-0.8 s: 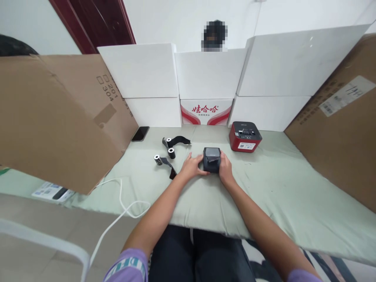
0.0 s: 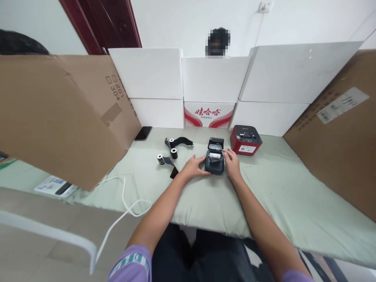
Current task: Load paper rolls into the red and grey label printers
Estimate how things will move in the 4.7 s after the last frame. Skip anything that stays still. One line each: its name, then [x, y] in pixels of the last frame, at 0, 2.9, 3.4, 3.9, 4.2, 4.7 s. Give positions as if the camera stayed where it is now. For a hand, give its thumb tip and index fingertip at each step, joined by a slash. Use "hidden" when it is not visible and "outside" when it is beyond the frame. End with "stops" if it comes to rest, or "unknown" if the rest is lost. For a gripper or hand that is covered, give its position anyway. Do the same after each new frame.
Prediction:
paper roll with short black tail: [215, 156] [174, 152] stops
paper roll with long black tail: [172, 143] [172, 143] [172, 143] [172, 143] [174, 141] [210, 144]
right hand: [224, 153]/[221, 151] [174, 156]/[175, 154] [174, 160]/[176, 158] [181, 140]/[177, 137] [173, 142]/[171, 140] [213, 148]/[219, 147]

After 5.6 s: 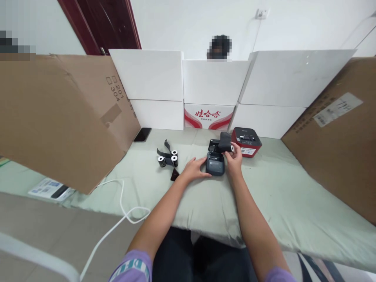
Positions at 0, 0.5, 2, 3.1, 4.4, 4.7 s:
paper roll with long black tail: [227, 146] [219, 151] [216, 153] [216, 155] hidden hidden
right hand: [225, 152]/[230, 143] [221, 156]/[215, 151] [218, 156]/[217, 151] [218, 156]/[216, 154] [220, 157]/[220, 150] [219, 158]/[219, 149]

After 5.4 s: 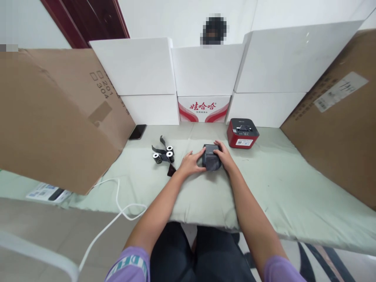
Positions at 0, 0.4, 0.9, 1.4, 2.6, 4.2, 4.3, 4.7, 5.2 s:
grey label printer: [212, 157] [217, 155] [224, 156] [257, 164] [262, 163] stops
red label printer: [243, 133] [243, 133] [243, 133] [243, 133] [221, 146] [215, 157] stops
left hand: [206, 170]/[205, 147] [211, 167]/[209, 149] [218, 169]/[217, 152] [252, 177]/[248, 161] [209, 145]/[209, 139] [205, 157]/[202, 141] stops
right hand: [214, 151]/[214, 141] [222, 147]/[220, 138] [230, 144]/[229, 140] [259, 152]/[259, 150] [223, 156]/[227, 142] unknown

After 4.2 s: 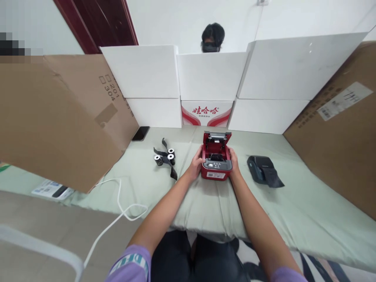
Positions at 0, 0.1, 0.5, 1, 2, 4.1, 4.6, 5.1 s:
paper roll with black tail: [158, 160] [158, 160] [158, 160] [158, 160] [158, 160] [206, 139] [218, 155] [216, 154]
left hand: [205, 161]/[203, 144] [205, 160]/[203, 144] [205, 159]/[204, 144] [205, 158]/[205, 144] [205, 157]/[206, 143] [207, 152]/[208, 143] [205, 157]/[207, 143] [205, 157]/[207, 143]

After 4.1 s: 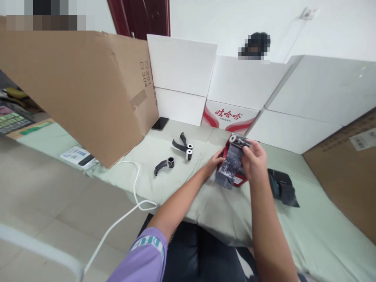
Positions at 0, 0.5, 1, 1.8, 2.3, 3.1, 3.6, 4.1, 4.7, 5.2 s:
grey label printer: [281, 186] [281, 186] [281, 186] [281, 186] [281, 186] [281, 186] [281, 186] [281, 186] [265, 181] [228, 167]
red label printer: [234, 167] [236, 168] [235, 166] [238, 168] [235, 167] [238, 166] [263, 148] [266, 152] stops
paper roll with black tail: [239, 143] [240, 161] [238, 160] [239, 164] hidden hidden hidden hidden hidden hidden
left hand: [228, 156]/[230, 148] [226, 160]/[228, 147] [226, 160]/[228, 147] [234, 170]/[237, 171] [226, 156]/[225, 148] [233, 185]/[231, 152] [260, 161]/[253, 136] [265, 167]/[256, 145] [255, 193]/[257, 170] [220, 178]/[223, 160]
right hand: [243, 148]/[245, 143] [242, 160]/[242, 156] [240, 159]/[239, 157] [259, 156]/[253, 153] [249, 162]/[248, 151] [241, 181]/[248, 162] [267, 158]/[270, 143] [276, 161]/[277, 153] [276, 177]/[270, 169] [236, 162]/[236, 156]

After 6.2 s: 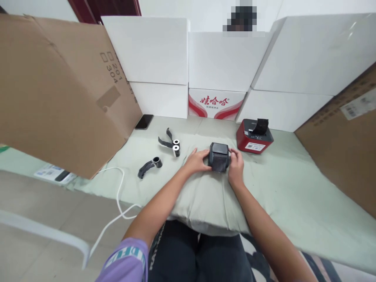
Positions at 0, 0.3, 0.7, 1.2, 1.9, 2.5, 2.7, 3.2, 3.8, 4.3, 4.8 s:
paper roll with short black tail: [176, 143] [176, 143] [176, 143] [176, 143] [177, 143] [177, 143] [177, 143] [191, 133] [216, 146] [217, 147] [221, 147]
paper roll with long black tail: hidden [219, 150] [219, 150] [220, 146] [163, 138] [168, 152] stops
right hand: [234, 152]/[230, 148] [233, 150]/[229, 143] [225, 147]/[222, 146] [224, 149]/[223, 144] [163, 141]/[163, 132] [166, 146]/[167, 142] [181, 145]/[173, 140] [189, 139]/[187, 127] [220, 152]/[224, 141] [225, 144]/[230, 139] [226, 144]/[225, 142]

